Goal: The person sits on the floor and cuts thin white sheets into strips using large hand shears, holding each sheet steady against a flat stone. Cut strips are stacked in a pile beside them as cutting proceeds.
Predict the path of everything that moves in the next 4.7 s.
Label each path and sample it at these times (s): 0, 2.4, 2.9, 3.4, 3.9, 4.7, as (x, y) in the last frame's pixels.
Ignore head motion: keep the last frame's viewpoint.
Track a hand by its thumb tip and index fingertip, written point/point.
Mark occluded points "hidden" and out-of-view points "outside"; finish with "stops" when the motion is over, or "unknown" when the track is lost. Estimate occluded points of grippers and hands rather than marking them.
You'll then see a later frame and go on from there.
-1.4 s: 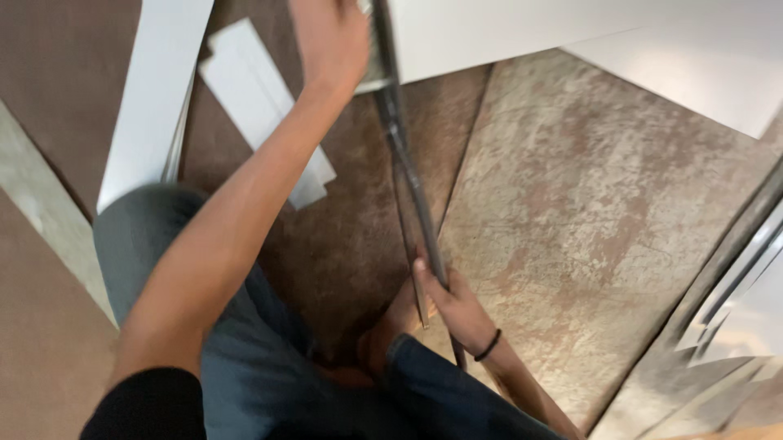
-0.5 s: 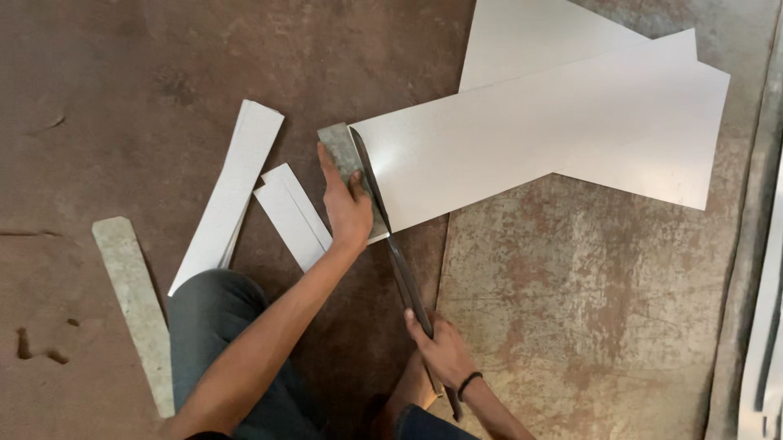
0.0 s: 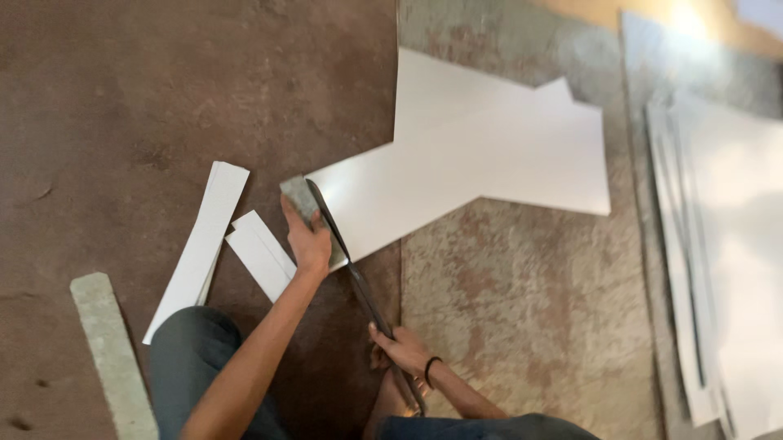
large metal hand shears: (356, 275) (352, 357) (352, 357) (352, 357) (352, 357) (359, 288)
short grey rectangular template: (308, 210) (269, 249) (257, 253) (279, 268) (293, 269) (285, 181)
long white sheet: (447, 165) (463, 169) (454, 162) (458, 188) (451, 194) (428, 160)
cut white strip: hidden (293, 269) (267, 263) stops
left hand: (318, 210)/(279, 189) (295, 264)/(243, 235) (285, 265)/(231, 239) (308, 273)/(255, 250) (306, 271)/(263, 253) (284, 178)/(259, 156)

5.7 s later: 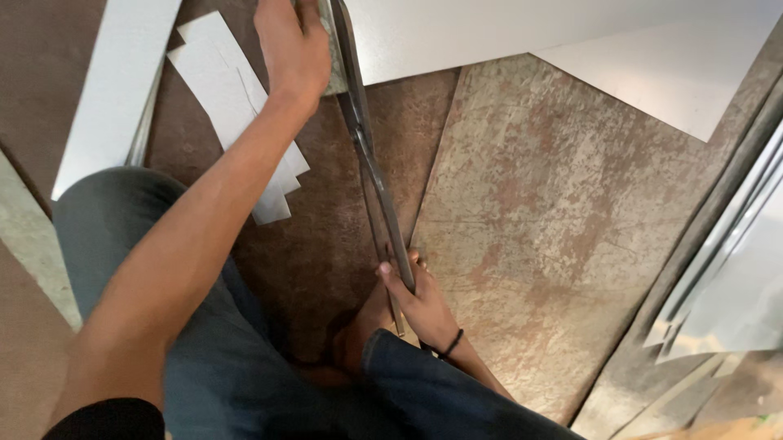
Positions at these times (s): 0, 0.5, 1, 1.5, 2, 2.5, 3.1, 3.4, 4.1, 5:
large metal hand shears: (363, 141) (359, 139) (356, 126) (357, 137) (326, 143) (326, 143) (326, 143) (366, 214) (367, 147) (364, 149)
short grey rectangular template: (330, 43) (331, 50) (324, 34) (318, 46) (221, 97) (241, 94) (266, 125) (286, 30) (329, 53) hidden
long white sheet: (526, 24) (518, 23) (520, 19) (516, 15) (521, 11) (534, 8) (475, 78) (506, 42) (494, 29) hidden
cut white strip: hidden hidden hidden hidden (241, 86) (206, 104) stops
left hand: outside/(304, 0) (309, 16)/(302, 16) (324, 31)/outside (331, 67)/(272, 21) (276, 111)/(164, 67) (291, 113)/(196, 57) (294, 132)/(221, 92) (305, 42)/(254, 0) (321, 8)/(314, 33) unknown
right hand: (384, 268)/(386, 267) (378, 254)/(389, 261) (381, 231)/(384, 238) (382, 226)/(383, 240) (399, 202)/(401, 189) (412, 132)/(405, 139) (347, 246)/(388, 202) (370, 259)/(388, 223) (396, 270)/(393, 235) (379, 249)/(385, 250)

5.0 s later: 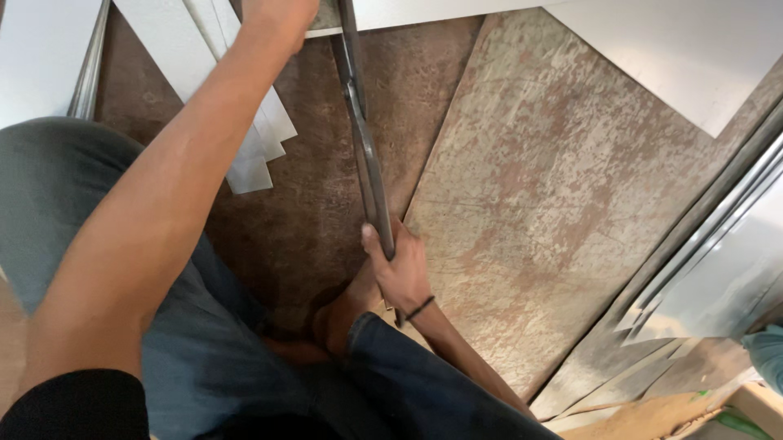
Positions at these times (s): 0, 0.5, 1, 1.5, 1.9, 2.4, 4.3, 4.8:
large metal hand shears: (358, 116) (365, 102) (360, 107) (367, 124) (320, 99) (320, 99) (367, 116) (375, 119)
short grey rectangular template: hidden hidden (343, 52) (320, 16) (184, 51) (223, 41) hidden hidden
long white sheet: hidden hidden (506, 17) (518, 23) (522, 3) (520, 6) hidden hidden
cut white strip: hidden hidden hidden hidden (205, 67) (131, 51) stops
right hand: (366, 227)/(373, 227) (373, 211)/(368, 228) (367, 207)/(371, 224) (369, 196)/(380, 215) (446, 136)/(437, 116) (404, 120)/(399, 131) (391, 257)/(390, 219) (386, 238)/(387, 228)

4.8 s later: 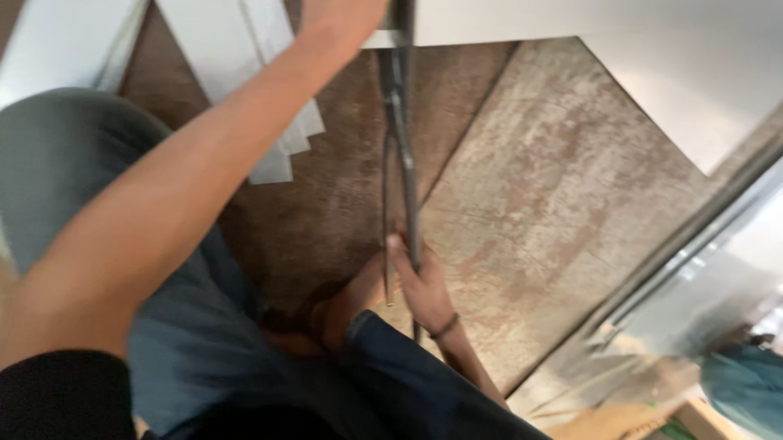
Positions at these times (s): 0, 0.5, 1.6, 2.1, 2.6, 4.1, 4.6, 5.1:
large metal hand shears: (399, 122) (392, 110) (391, 126) (355, 114) (355, 114) (390, 111) (389, 113) (384, 115)
short grey rectangular template: hidden hidden (361, 12) (200, 32) (279, 62) hidden hidden (369, 38)
long white sheet: hidden hidden (553, 43) (560, 20) (519, 55) hidden hidden (515, 33)
right hand: (392, 240)/(391, 229) (386, 223)/(389, 225) (382, 206)/(385, 222) (478, 114)/(444, 110) (397, 178)/(393, 189) (389, 247)/(393, 204) (381, 231)/(382, 218) (381, 224)/(380, 212)

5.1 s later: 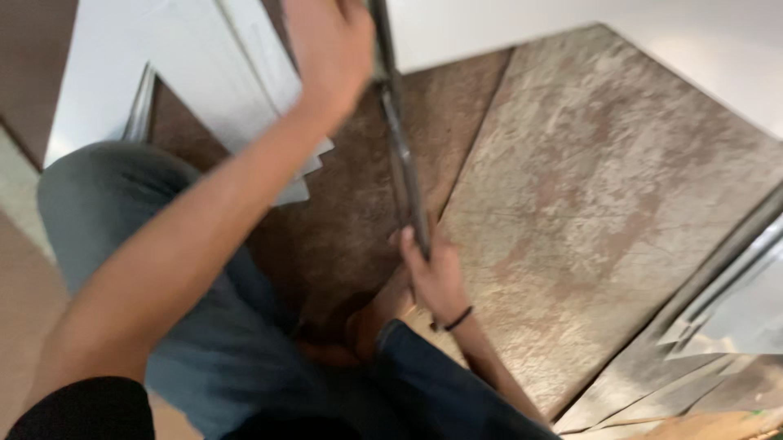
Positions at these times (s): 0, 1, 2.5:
large metal hand shears: (394, 122) (389, 148) (372, 209)
short grey rectangular template: (372, 49) (343, 49) (267, 102)
long white sheet: (526, 17) (500, 70) (494, 53)
left hand: outside/(339, 1) (359, 57)/(303, 6) (307, 119)/(219, 64)
right hand: (403, 230)/(404, 218) (390, 216)/(402, 231) (355, 221)/(367, 192)

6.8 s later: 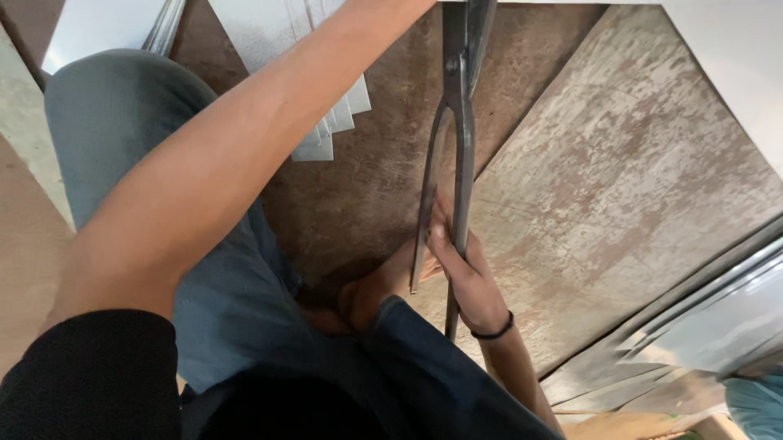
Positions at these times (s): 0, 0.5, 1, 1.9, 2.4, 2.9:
large metal hand shears: (456, 104) (435, 89) (440, 110) (430, 117) (405, 77) (405, 77)
short grey rectangular template: hidden hidden (436, 61) (414, 8) (249, 5) (317, 31)
long white sheet: hidden hidden (599, 40) (579, 58) (612, 34) (563, 54)
right hand: (436, 231)/(431, 199) (419, 196)/(423, 203) (425, 198)/(408, 203) (409, 189)/(415, 212) (523, 110)/(493, 102) (417, 157)/(410, 156)

